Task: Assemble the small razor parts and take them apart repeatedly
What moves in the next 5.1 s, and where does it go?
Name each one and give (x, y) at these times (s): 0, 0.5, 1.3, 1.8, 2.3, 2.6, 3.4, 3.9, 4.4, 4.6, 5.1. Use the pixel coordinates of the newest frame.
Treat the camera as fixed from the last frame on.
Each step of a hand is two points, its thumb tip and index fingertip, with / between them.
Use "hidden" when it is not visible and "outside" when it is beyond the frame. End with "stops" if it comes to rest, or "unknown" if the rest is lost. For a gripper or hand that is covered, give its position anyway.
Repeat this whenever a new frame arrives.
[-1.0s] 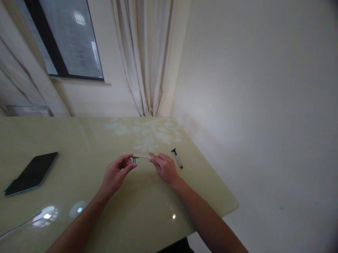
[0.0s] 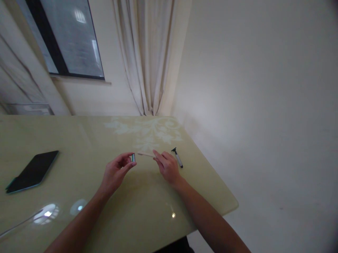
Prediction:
thin white toothbrush: (154, 157) (150, 158) (151, 159) (152, 157) (148, 160) (146, 160) (151, 158) (151, 159) (151, 165) (153, 160) (150, 162)
right hand: (152, 160)/(150, 152) (151, 161)/(149, 152) (152, 161)/(149, 153) (152, 160)/(150, 152) (151, 161)/(149, 154) (150, 162)/(148, 156) (151, 163)/(150, 161) (151, 164)/(151, 163) stops

